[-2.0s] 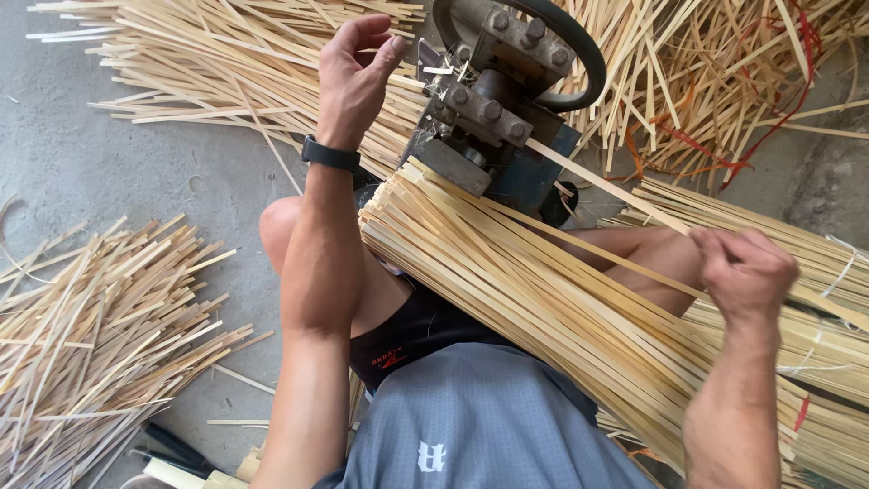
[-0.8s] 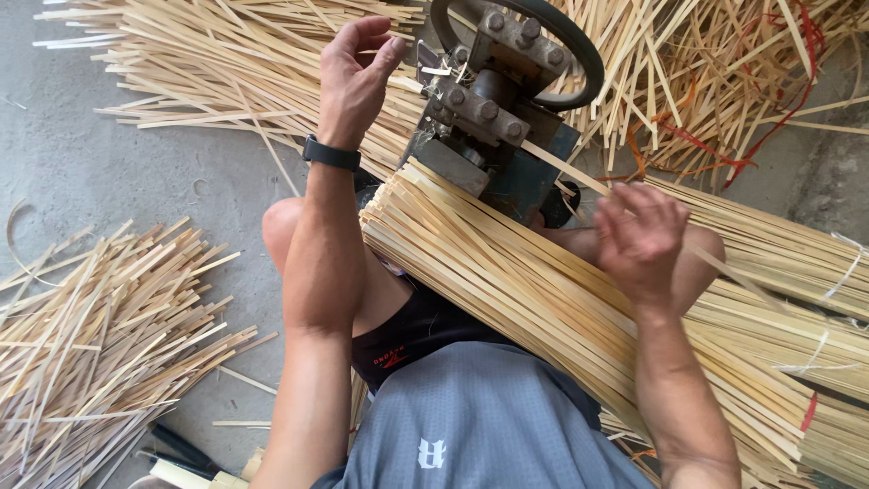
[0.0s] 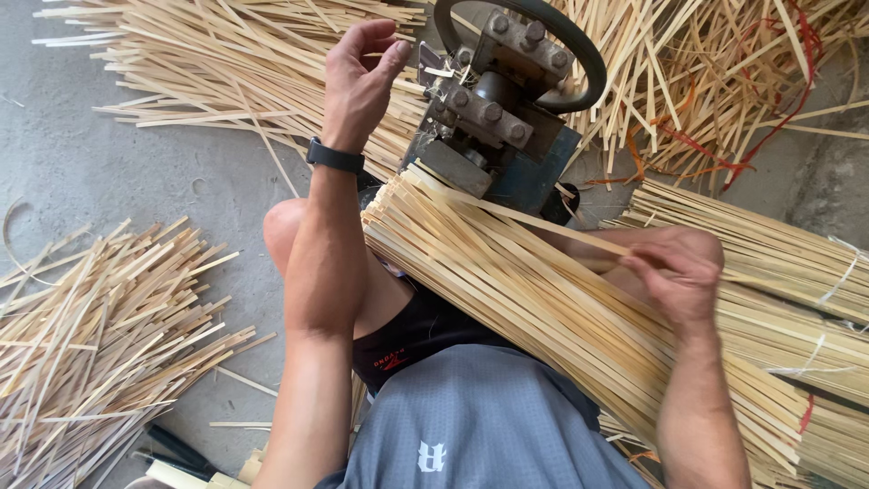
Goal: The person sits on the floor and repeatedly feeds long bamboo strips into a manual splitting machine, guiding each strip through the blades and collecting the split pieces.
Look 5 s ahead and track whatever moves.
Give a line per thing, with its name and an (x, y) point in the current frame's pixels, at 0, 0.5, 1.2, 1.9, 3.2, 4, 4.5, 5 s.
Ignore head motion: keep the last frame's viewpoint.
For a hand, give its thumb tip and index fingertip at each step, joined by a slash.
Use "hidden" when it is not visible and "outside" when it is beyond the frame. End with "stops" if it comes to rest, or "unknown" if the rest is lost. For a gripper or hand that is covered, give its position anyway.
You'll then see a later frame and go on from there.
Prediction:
short thin bamboo stick: hidden hidden hidden hidden (345, 52) (356, 63) stops
long bamboo strip: (645, 258) (654, 226) (311, 41) hidden hidden hidden hidden hidden
long bamboo strip: hidden (647, 296) (702, 243) (461, 105) hidden hidden hidden hidden
long bamboo strip: hidden hidden hidden hidden (633, 262) (482, 122) hidden hidden
long bamboo strip: hidden hidden hidden hidden hidden (601, 271) (646, 208) (484, 123)
left hand: (406, 47)/(394, 26) (408, 50)/(396, 28) (408, 51)/(395, 30) (404, 48)/(396, 32) (348, 15)/(357, 15) (363, 17)/(370, 17) (373, 24)/(379, 18) (373, 26)/(378, 20)
right hand: (630, 255)/(637, 248) (609, 228)/(619, 212) (684, 240)/(687, 238) (562, 261)/(565, 254) (609, 253)/(610, 251) (548, 243)/(551, 235) (628, 197)/(631, 196) (557, 252)/(559, 248)

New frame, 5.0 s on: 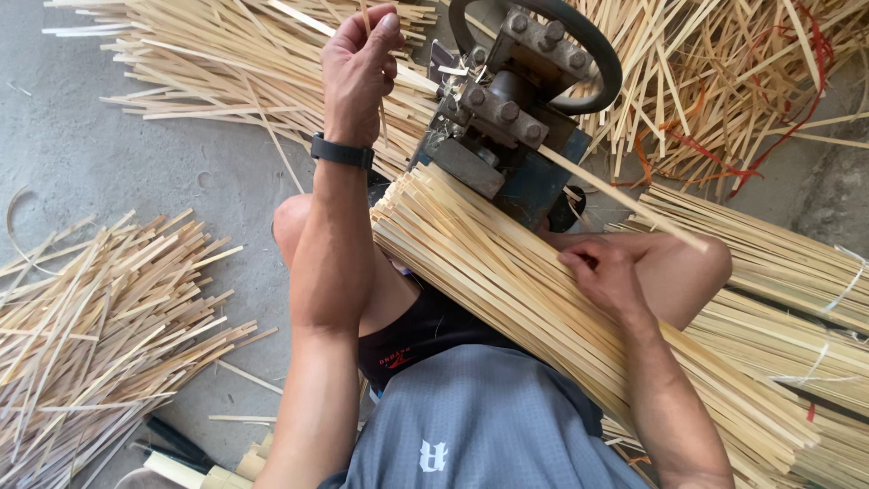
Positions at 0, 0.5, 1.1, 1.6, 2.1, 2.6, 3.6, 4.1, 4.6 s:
long bamboo strip: (611, 283) (682, 255) (710, 243) (601, 182) (601, 182) hidden hidden hidden hidden
long bamboo strip: hidden hidden (655, 270) (653, 271) (676, 224) (496, 111) hidden hidden hidden
long bamboo strip: hidden hidden hidden hidden hidden (609, 279) (712, 251) (677, 224) (677, 224)
long bamboo strip: hidden hidden hidden hidden hidden hidden (662, 269) (665, 267) (720, 246)
right hand: (563, 254)/(565, 250) (663, 256)/(670, 247) (699, 240)/(703, 238) (573, 241)/(577, 227) (651, 205)/(653, 206) (563, 249)/(566, 242) (696, 242)/(696, 240) (574, 237)/(579, 221) (704, 240)/(706, 236)

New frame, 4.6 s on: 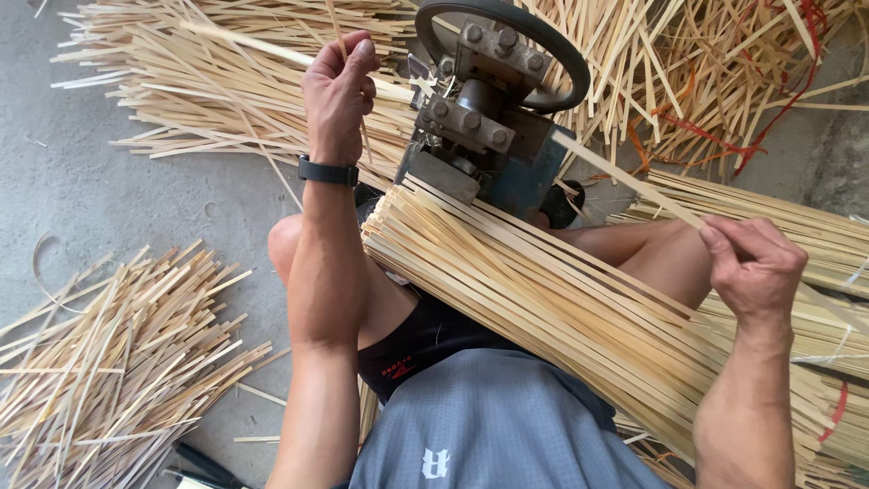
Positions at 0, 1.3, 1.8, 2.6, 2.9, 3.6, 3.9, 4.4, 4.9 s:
long bamboo strip: hidden (648, 216) (368, 91) hidden hidden hidden hidden hidden hidden
long bamboo strip: hidden hidden (641, 265) (505, 147) (505, 147) hidden hidden hidden hidden
long bamboo strip: hidden hidden hidden (610, 279) (663, 252) (699, 247) (659, 233) (410, 95) hidden
long bamboo strip: hidden hidden hidden hidden hidden (641, 263) (641, 263) (651, 258) (624, 201)
right hand: (696, 227)/(697, 222) (572, 215)/(578, 199) (610, 255)/(608, 248) (561, 258)/(562, 245) (641, 255)/(645, 244) (693, 247)/(693, 244) (600, 212)/(600, 199) (629, 247)/(628, 245) (549, 210)/(551, 196)

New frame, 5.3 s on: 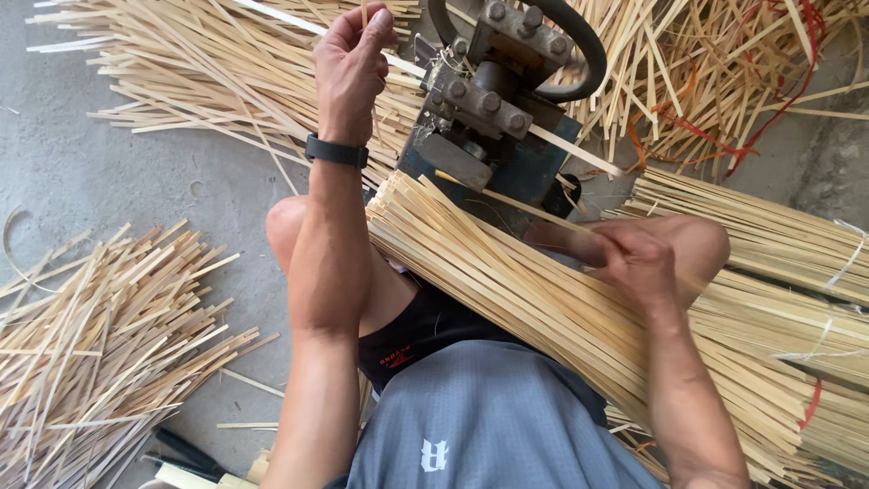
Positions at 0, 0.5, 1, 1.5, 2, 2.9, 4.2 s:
short bamboo strip piece: hidden hidden hidden hidden (418, 83) (336, 31) (337, 44)
long bamboo strip: (625, 247) (688, 234) (657, 208) (657, 208) hidden hidden hidden
long bamboo strip: hidden (626, 269) (623, 269) (708, 234) (687, 216) (466, 95) hidden
long bamboo strip: hidden hidden hidden hidden hidden (612, 289) (698, 223)
left hand: (381, 16)/(387, 15) (378, 18)/(382, 11) (372, 15)/outside (504, 154)/(541, 130) (441, 80)/(446, 53) (347, 11)/(339, 2) (351, 18)/(356, 12)
right hand: (594, 237)/(589, 229) (674, 232)/(677, 228) (555, 229)/(560, 209) (706, 235)/(713, 232) (695, 218)/(706, 219) (570, 264)/(571, 260) (715, 224)/(721, 227)

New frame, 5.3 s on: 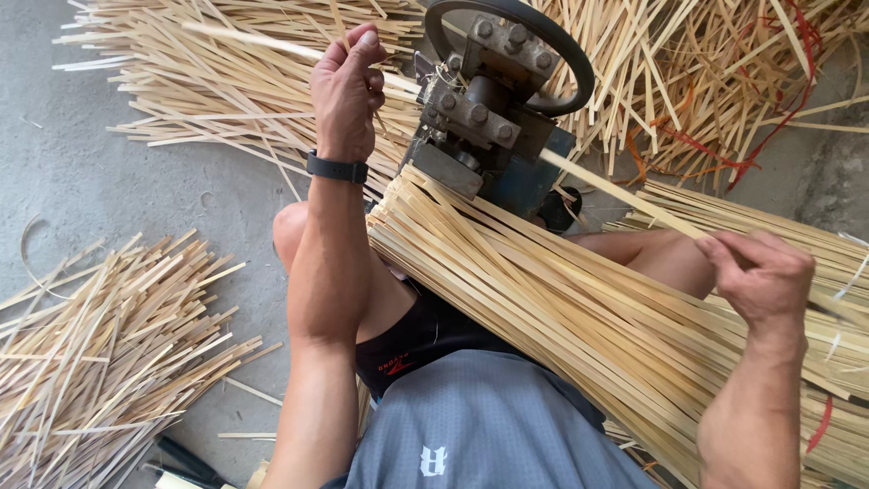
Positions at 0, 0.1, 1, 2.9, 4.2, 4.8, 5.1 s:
short bamboo strip piece: (353, 61) (351, 58) (348, 59) hidden (345, 87) (356, 76) (355, 71)
long bamboo strip: (706, 240) (687, 236) (709, 221) hidden hidden hidden hidden
long bamboo strip: hidden hidden hidden hidden (606, 256) (687, 213) (656, 221)
left hand: (366, 36)/(370, 31) (366, 35)/(370, 30) (384, 36)/(382, 24) outside (328, 42)/(351, 43) (348, 39)/(366, 43) (354, 37)/(365, 43)
right hand: (698, 242)/(706, 239) (694, 241)/(705, 239) (723, 231)/(728, 225) (647, 243)/(643, 238) (580, 247)/(587, 208) (686, 207)/(687, 213) (573, 219)/(577, 205)

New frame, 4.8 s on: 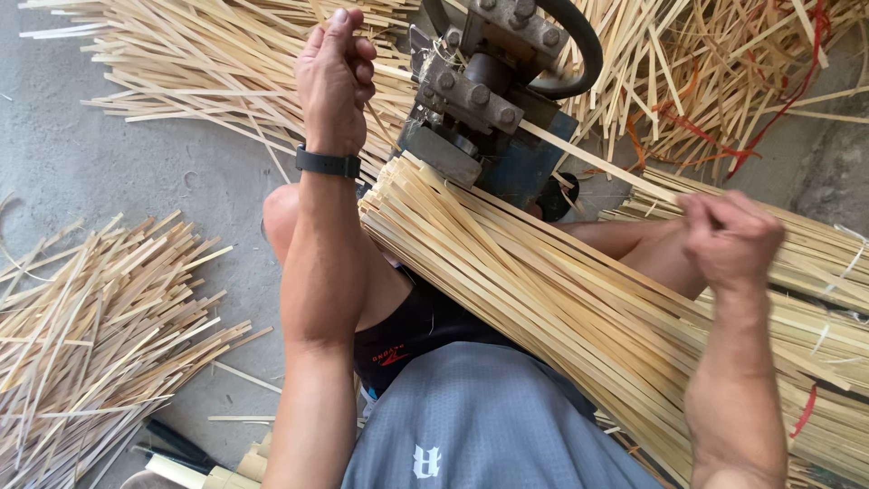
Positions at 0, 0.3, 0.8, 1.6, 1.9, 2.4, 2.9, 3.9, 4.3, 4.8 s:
long bamboo strip: (686, 204) (653, 212) (317, 25) hidden hidden hidden hidden hidden hidden hidden
long bamboo strip: hidden hidden (696, 225) (402, 61) hidden hidden hidden hidden hidden hidden
long bamboo strip: hidden hidden hidden (648, 247) (702, 220) (630, 195) hidden hidden hidden hidden
long bamboo strip: hidden hidden hidden hidden hidden hidden (661, 215) (290, 31) hidden hidden
long bamboo strip: hidden hidden hidden hidden hidden hidden hidden (613, 255) (681, 225) (668, 205)
left hand: (337, 15)/(356, 19) (343, 13)/(355, 19) (351, 19)/(359, 21) (357, 21)/(364, 21) (356, 23)/(362, 23) (358, 22)/(364, 23) (362, 22)/(369, 23) (359, 24)/(367, 22) (357, 24)/(366, 23) (366, 25)/(372, 26)
right hand: (684, 196)/(684, 203) (569, 207)/(573, 193) (688, 218)/(688, 223) (630, 238)/(629, 233) (703, 220)/(718, 219) (581, 200)/(589, 189) (626, 215)/(657, 192) (573, 242)/(574, 238) (685, 233)/(699, 224) (664, 212)/(675, 202)

